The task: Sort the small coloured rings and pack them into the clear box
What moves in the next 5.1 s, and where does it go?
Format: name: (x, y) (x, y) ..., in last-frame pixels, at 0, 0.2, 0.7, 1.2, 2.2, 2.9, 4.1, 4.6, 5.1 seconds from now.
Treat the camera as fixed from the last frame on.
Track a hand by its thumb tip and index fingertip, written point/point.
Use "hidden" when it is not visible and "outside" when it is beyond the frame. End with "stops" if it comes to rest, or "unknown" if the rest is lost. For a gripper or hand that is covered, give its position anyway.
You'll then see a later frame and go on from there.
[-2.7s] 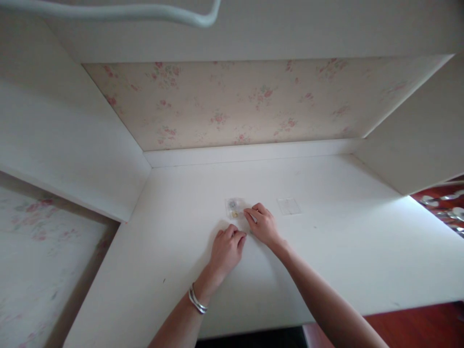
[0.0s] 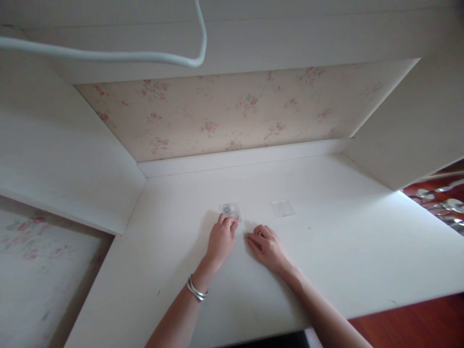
clear plastic lid: (283, 209) (283, 209) (283, 209) (283, 209) (283, 209) (283, 209) (283, 209) (280, 209) (271, 207)
left hand: (236, 223)/(238, 225) (237, 218)/(239, 220) (237, 237)/(239, 240) (237, 240)/(240, 242) (240, 247)/(239, 250) (239, 246)/(239, 249) (221, 214)/(222, 215) (223, 225)/(227, 221) (227, 233)/(232, 224)
right hand: (251, 240)/(246, 238) (251, 240)/(247, 239) (250, 239)/(246, 239) (248, 237)/(243, 236) (234, 204)/(233, 205) (236, 204)/(234, 205) (261, 223)/(257, 221) (276, 217)/(275, 217) (278, 207)/(274, 208)

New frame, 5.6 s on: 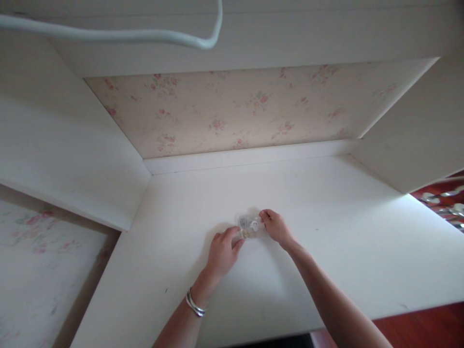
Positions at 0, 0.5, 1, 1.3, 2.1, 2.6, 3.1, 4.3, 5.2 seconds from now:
clear plastic box: (246, 226) (247, 228) (246, 229) (246, 229) (246, 230) (243, 231) (243, 232) (306, 215) (309, 217)
clear plastic lid: (256, 223) (250, 226) (249, 227) (248, 226) (247, 228) (244, 228) (244, 229) (306, 213) (309, 215)
bunch of small coloured rings: (246, 227) (247, 230) (246, 231) (246, 231) (245, 232) (243, 231) (243, 232) hidden (309, 218)
left hand: (241, 241)/(241, 229) (246, 244)/(240, 223) (245, 240)/(243, 225) (245, 240)/(244, 225) (246, 244)/(241, 221) (245, 245)/(238, 220) (237, 244)/(237, 219) (245, 245)/(243, 234) (237, 244)/(241, 244)
right hand: (261, 212)/(259, 220) (256, 213)/(253, 218) (255, 214)/(253, 219) (255, 215)/(251, 219) (255, 217)/(250, 219) (252, 226)/(254, 213) (241, 243)/(245, 223) (291, 216)/(295, 210) (231, 234)/(233, 247)

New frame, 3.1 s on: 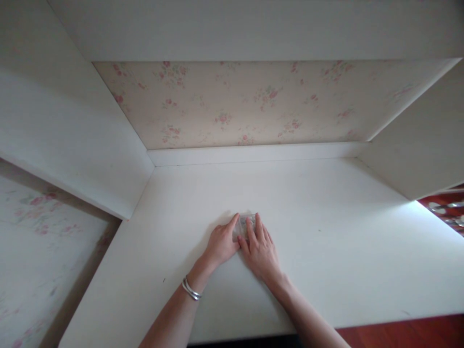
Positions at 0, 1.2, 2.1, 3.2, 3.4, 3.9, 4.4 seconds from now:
clear plastic box: (245, 227) (311, 214) (315, 215) stops
clear plastic lid: (246, 224) (311, 212) (315, 213) stops
bunch of small coloured rings: (245, 227) hidden (314, 216) stops
left hand: (238, 240)/(239, 214) (246, 240)/(244, 230) (238, 239)/(241, 239) stops
right hand: (242, 239)/(247, 219) (295, 214)/(299, 208) (233, 229)/(234, 242) stops

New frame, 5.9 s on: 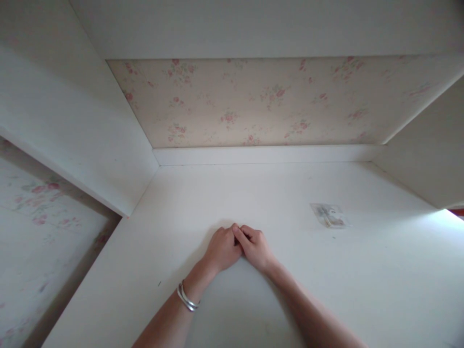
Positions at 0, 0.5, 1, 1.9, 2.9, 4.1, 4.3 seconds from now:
clear plastic box: (329, 216) (329, 216) (329, 216) (329, 216) hidden (248, 228) (248, 226)
clear plastic lid: (329, 214) (329, 214) (329, 214) (329, 214) hidden (250, 224) (257, 220)
bunch of small coloured rings: (328, 217) (328, 217) (328, 217) (328, 217) hidden (247, 235) (245, 231)
left hand: (240, 239)/(245, 239) (240, 240)/(245, 239) (240, 240)/(245, 239) (241, 239)/(246, 238) (247, 238)/(243, 243) (254, 245)/(244, 216) (253, 240)/(241, 213)
right hand: (236, 228)/(237, 243) (236, 228)/(238, 244) (236, 229)/(238, 244) (236, 229)/(238, 244) (317, 205)/(328, 196) (259, 219)/(250, 210) (268, 212)/(258, 205)

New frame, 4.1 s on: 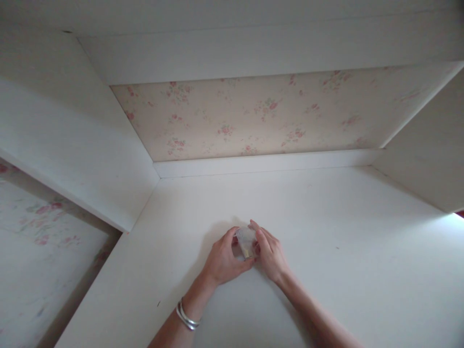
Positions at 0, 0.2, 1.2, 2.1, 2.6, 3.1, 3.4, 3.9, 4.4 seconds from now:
clear plastic box: (245, 244) (244, 242) (185, 196) (247, 239) (248, 239) (241, 234) (242, 237) (244, 242) (255, 234)
clear plastic lid: (247, 240) (254, 234) (264, 230) (252, 235) (252, 236) (244, 231) (244, 235) (245, 240) (255, 231)
bunch of small coloured rings: (245, 250) (243, 246) (191, 202) stops
left hand: (253, 260)/(243, 229) (252, 255)/(240, 226) (187, 205)/(186, 184) (256, 250)/(239, 223) (257, 256)/(239, 223) (244, 242)/(240, 224) (243, 243)/(239, 224) (238, 235)/(244, 231) (243, 240)/(248, 235)
right hand: (258, 232)/(249, 223) (267, 224)/(256, 217) (266, 224)/(255, 215) (249, 241)/(251, 220) (244, 246)/(249, 222) (254, 232)/(251, 221) (250, 237)/(247, 224) (253, 233)/(245, 229) (265, 225)/(255, 230)

